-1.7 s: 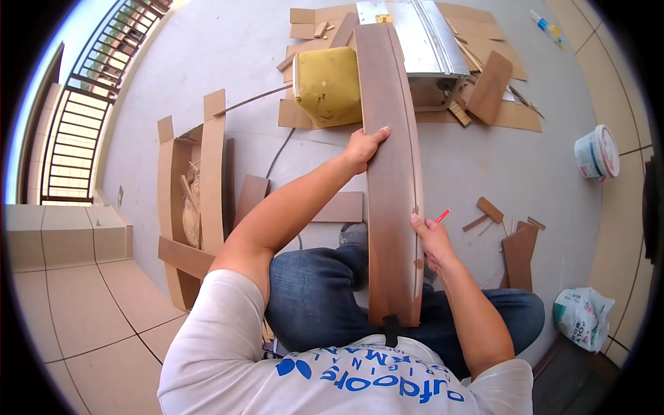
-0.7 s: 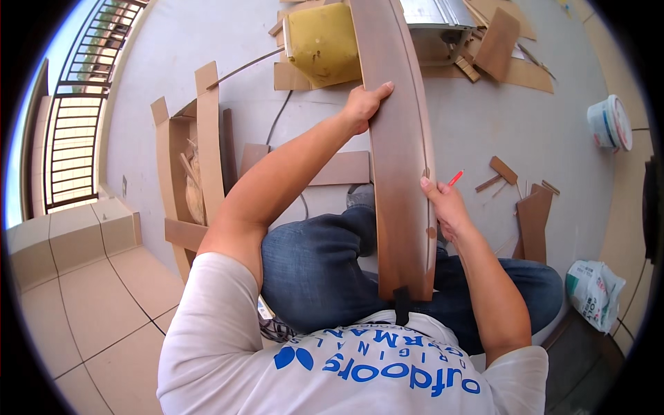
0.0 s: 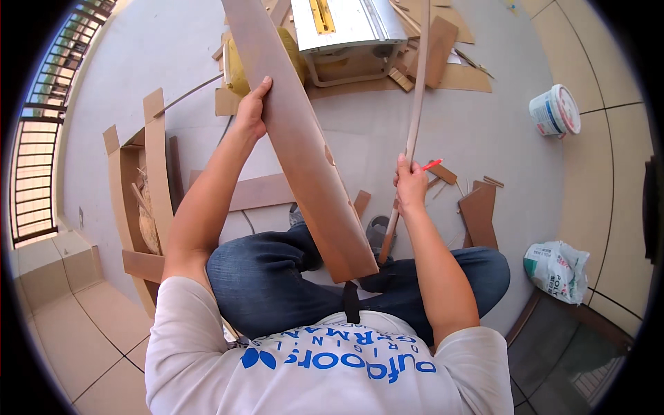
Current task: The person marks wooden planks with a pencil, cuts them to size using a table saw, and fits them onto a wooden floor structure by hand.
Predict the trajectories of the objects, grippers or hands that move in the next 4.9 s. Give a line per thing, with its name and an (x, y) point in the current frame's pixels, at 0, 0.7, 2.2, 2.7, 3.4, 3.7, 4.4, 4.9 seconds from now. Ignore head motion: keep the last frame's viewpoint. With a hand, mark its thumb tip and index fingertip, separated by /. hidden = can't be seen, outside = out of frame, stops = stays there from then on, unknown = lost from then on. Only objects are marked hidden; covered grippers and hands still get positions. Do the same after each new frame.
long brown wooden plank: (296, 130) (232, 151) (373, 253) (314, 218) (313, 219) (272, 214) (319, 294) (319, 294)
long thin wooden strip: (416, 109) (486, 154) stops
red pencil: (431, 165) (488, 82) (567, 287) (531, 216) (533, 217) (533, 219) (588, 182) (623, 298)
left hand: (270, 77)/(280, 82) (173, 120)/(190, 107) (310, 259)/(324, 249) (474, 323)/(493, 278) (291, 214)/(276, 163) (145, 159)/(134, 133) (51, 121)/(79, 93) (538, 122)/(508, 84)
right hand: (401, 155)/(396, 170) (438, 104)/(444, 113) (551, 276)/(552, 272) (512, 227)/(507, 238) (517, 228)/(510, 236) (517, 228)/(511, 236) (571, 178)/(554, 132) unknown

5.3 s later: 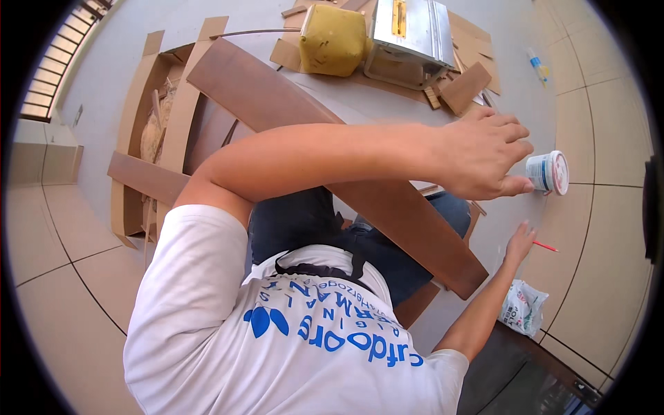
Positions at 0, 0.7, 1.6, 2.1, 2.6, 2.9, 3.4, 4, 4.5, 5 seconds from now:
long brown wooden plank: (355, 189) (318, 156) (332, 198) (400, 186) (374, 87) (345, 111) (345, 117) stops
red pencil: (545, 246) (504, 227) (497, 328) (514, 280) (484, 265) (486, 272) (497, 262) (494, 253) (495, 238) (494, 239)
short brown wooden plank: (256, 130) (256, 130) (256, 130) (256, 130) (256, 130) (256, 130) (256, 130) (256, 130) (277, 136) (261, 133)
left hand: (525, 206)/(525, 179) (174, 17)/(168, 7) (210, 40)/(199, 13) (327, 177)/(379, 142) (325, 97)/(351, 63) (335, 126)/(351, 103) (338, 128)/(351, 109) (237, 134)/(237, 133) (289, 152)/(296, 161) (271, 149)/(282, 156)
right hand: (527, 222)/(533, 227) (486, 225)/(483, 223) (491, 310)/(485, 310) (507, 268)/(504, 263) (469, 249)/(469, 241) (476, 260)/(468, 258) (484, 248)/(476, 250) (480, 240)/(474, 240) (470, 228)/(477, 219) (469, 228)/(482, 220)

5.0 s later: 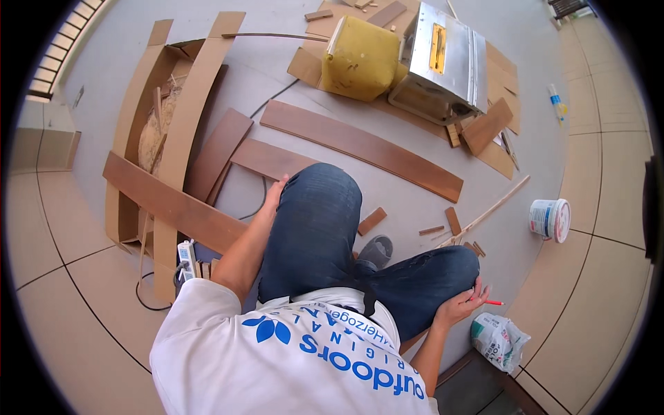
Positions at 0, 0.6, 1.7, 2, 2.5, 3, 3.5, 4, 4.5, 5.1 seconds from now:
red pencil: (493, 303) (503, 282) (496, 105) (494, 107) (491, 112) (487, 116) (484, 110) (492, 109) (516, 225) (463, 177)
short brown wooden plank: (274, 161) (251, 119) (290, 150) stops
notched brown wooden plank: (386, 15) (386, 15) (386, 15) (386, 15) (386, 15) (385, 21) (380, 5) (387, 6) (450, 173) (425, 61)
left hand: (282, 174)/(292, 181) (248, 133)/(254, 131) (293, 108)/(277, 99) (369, 65)/(365, 56) (336, 27)/(327, 27) (364, 49)/(357, 33) (369, 1)/(362, 8) (287, 40)/(312, 34) (309, 110)/(351, 131) (416, 78)/(416, 75)
right hand: (473, 290)/(486, 283) (485, 271)/(495, 264) (495, 98)/(494, 103) (490, 99)/(489, 108) (490, 111)/(488, 118) (486, 108)/(484, 113) (482, 103)/(480, 107) (489, 103)/(491, 107) (559, 227)/(534, 190) (413, 177)/(451, 132)

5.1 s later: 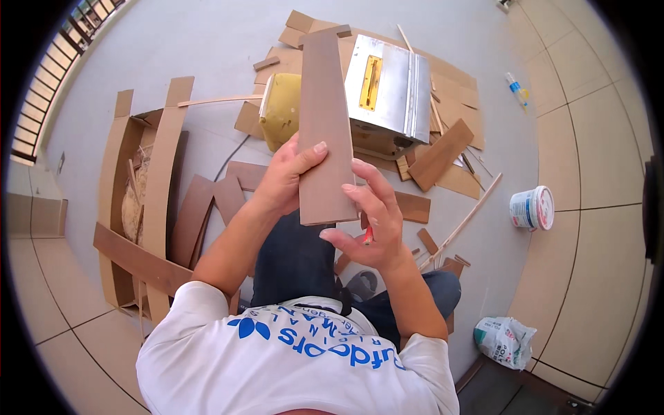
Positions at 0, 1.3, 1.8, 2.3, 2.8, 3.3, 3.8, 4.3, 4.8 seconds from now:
red pencil: (369, 234) (424, 119) (425, 117) (425, 116) (425, 117) (424, 115) (426, 116) (439, 118) hidden
notched brown wooden plank: (325, 119) (369, 35) (369, 41) (369, 50) (370, 59) (365, 58) (366, 64) (364, 71) (361, 81)
left hand: (317, 141)/(329, 129) (365, 47)/(349, 39) (362, 48)/(354, 40) (363, 51)/(351, 44) (361, 58)/(349, 51) (356, 64)/(347, 56) (360, 76)/(349, 65) (356, 87)/(345, 75) (353, 100)/(341, 86)
right hand: (322, 245)/(348, 195) (422, 109)/(427, 110) (421, 108)/(426, 108) (420, 108)/(425, 108) (420, 108)/(426, 109) (419, 107)/(425, 107) (423, 107)/(429, 106) (432, 110)/(439, 108) (381, 137)/(372, 144)

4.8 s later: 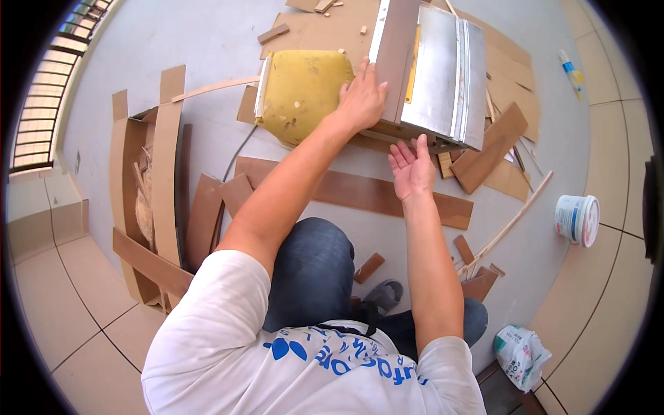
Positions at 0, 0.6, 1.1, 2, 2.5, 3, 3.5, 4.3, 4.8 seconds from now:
red pencil: hidden hidden hidden hidden hidden (420, 237) (413, 219) hidden hidden
notched brown wooden plank: (395, 57) (393, 71) (387, 89) (381, 108) (379, 125) (248, 100) (224, 132) (233, 97) (233, 97)
narrow L-shaped wooden strip: hidden hidden hidden hidden (398, 140) (419, 140) (415, 99) (256, 81) (284, 50)
left hand: (386, 85)/(369, 63) (380, 116)/(364, 93) (374, 144)/(354, 119) (365, 168)/(347, 138) (365, 187)/(345, 158) (248, 170)/(258, 161) (232, 161)/(233, 164) (244, 180)/(253, 166) (240, 151)/(242, 130)
right hand: (423, 136)/(410, 140) (393, 137)/(384, 153) (387, 166)/(377, 180) (377, 188)/(367, 200) (378, 208)/(370, 222) (425, 213)/(412, 216) (397, 205)/(391, 198) (456, 122)/(444, 121) (436, 150)/(429, 149)

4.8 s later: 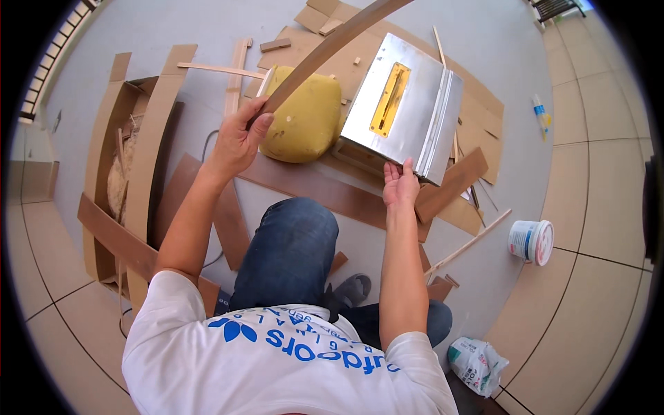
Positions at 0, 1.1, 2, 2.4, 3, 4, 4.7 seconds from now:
red pencil: hidden (460, 109) (450, 117) (450, 108) (439, 102) (426, 89) (433, 111)
narrow L-shaped wooden strip: (327, 47) (438, 101) (433, 113) (439, 108) (435, 109) (433, 103) (429, 117)
small wooden block: hidden hidden hidden (380, 68) (387, 73) (395, 68) (380, 91)
left hand: (267, 114)/(270, 100) (385, 70)/(385, 66) (385, 85)/(385, 80) (375, 70)/(372, 67) (386, 78)/(385, 72) (392, 77)/(389, 70) (377, 89)/(381, 85)
right hand: (411, 160)/(404, 159) (446, 109)/(446, 102) (433, 117)/(434, 110) (437, 107)/(436, 100) (424, 103)/(424, 97) (414, 91)/(412, 84) (419, 115)/(419, 108)

